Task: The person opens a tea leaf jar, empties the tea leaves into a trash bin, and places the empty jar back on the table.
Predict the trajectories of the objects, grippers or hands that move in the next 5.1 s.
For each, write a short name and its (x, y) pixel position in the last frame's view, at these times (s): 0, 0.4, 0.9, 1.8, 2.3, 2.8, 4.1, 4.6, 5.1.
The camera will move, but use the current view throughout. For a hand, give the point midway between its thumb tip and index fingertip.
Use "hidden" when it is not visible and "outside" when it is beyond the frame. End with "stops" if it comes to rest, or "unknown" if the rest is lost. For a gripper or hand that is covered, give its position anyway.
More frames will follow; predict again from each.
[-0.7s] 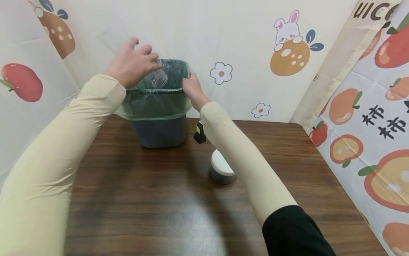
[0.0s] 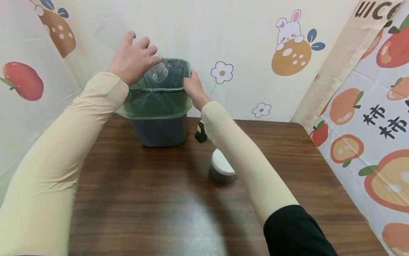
tall clear plastic jar: (132, 50) (130, 51) (130, 51) (125, 54) (125, 57) (129, 85) (174, 147) (182, 149) (183, 151)
small translucent lid: hidden hidden hidden hidden (260, 171) (260, 171) (260, 171) (259, 169) (259, 159)
left hand: (150, 59) (148, 57) (148, 58) (144, 54) (145, 53) (150, 79) (185, 143) (193, 147) (195, 149)
right hand: (187, 72) (187, 71) (188, 72) (189, 67) (216, 67) (240, 80) (262, 158) (257, 169) (258, 159)

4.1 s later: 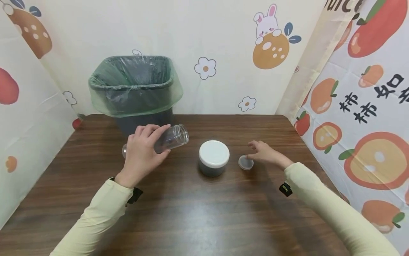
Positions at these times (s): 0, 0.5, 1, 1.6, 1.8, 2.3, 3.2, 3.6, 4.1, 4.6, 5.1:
tall clear plastic jar: (157, 143) (166, 145) (167, 148) (171, 149) (175, 149) (176, 151) (173, 152) stops
small translucent lid: (245, 163) (245, 161) (244, 152) (219, 141) (210, 145) (204, 146) (201, 148) (202, 147) (202, 147) stops
left hand: (168, 139) (176, 142) (178, 144) (184, 147) (187, 148) (188, 150) (188, 151) (188, 150) (189, 151) stops
right hand: (247, 151) (243, 162) (243, 152) (219, 143) (209, 146) (203, 148) (199, 148) (200, 147) (202, 148) (204, 151) (202, 152)

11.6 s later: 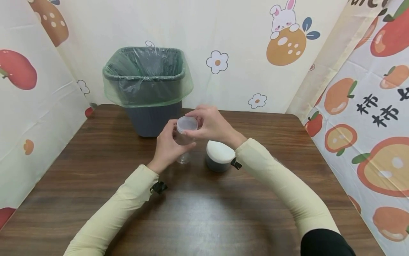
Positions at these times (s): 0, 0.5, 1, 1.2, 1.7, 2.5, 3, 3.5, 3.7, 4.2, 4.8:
left hand: (188, 134) (186, 136) (184, 135) (183, 135) (178, 133) (211, 158) (213, 153) (219, 154) (220, 153) (221, 151) (220, 155)
right hand: (184, 126) (181, 128) (180, 127) (180, 128) (195, 125) (217, 144) (214, 151) (214, 151) (215, 148) (217, 146) (218, 150)

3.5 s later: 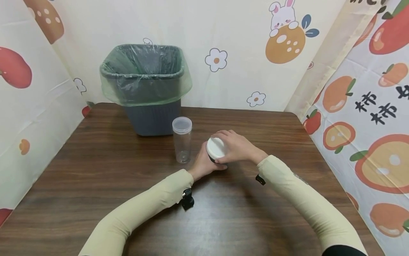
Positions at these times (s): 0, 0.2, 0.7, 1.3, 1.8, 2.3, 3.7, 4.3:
right hand: (214, 149) (215, 147) (217, 145) (218, 149) (219, 151) (220, 152) (222, 156) (219, 143)

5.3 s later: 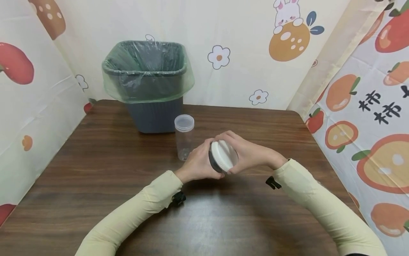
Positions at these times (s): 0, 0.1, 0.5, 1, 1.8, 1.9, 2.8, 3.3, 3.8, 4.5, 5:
wide white lid: (224, 156) (224, 156) (225, 156) (223, 157) (222, 159) (222, 159) (223, 161) (223, 162) stops
left hand: (221, 158) (220, 158) (220, 159) (218, 160) (217, 162) (216, 162) (217, 164) stops
right hand: (222, 158) (222, 157) (223, 145) (221, 158) (219, 159) (219, 161) (219, 162) (221, 153) (219, 163) (219, 163) (222, 168)

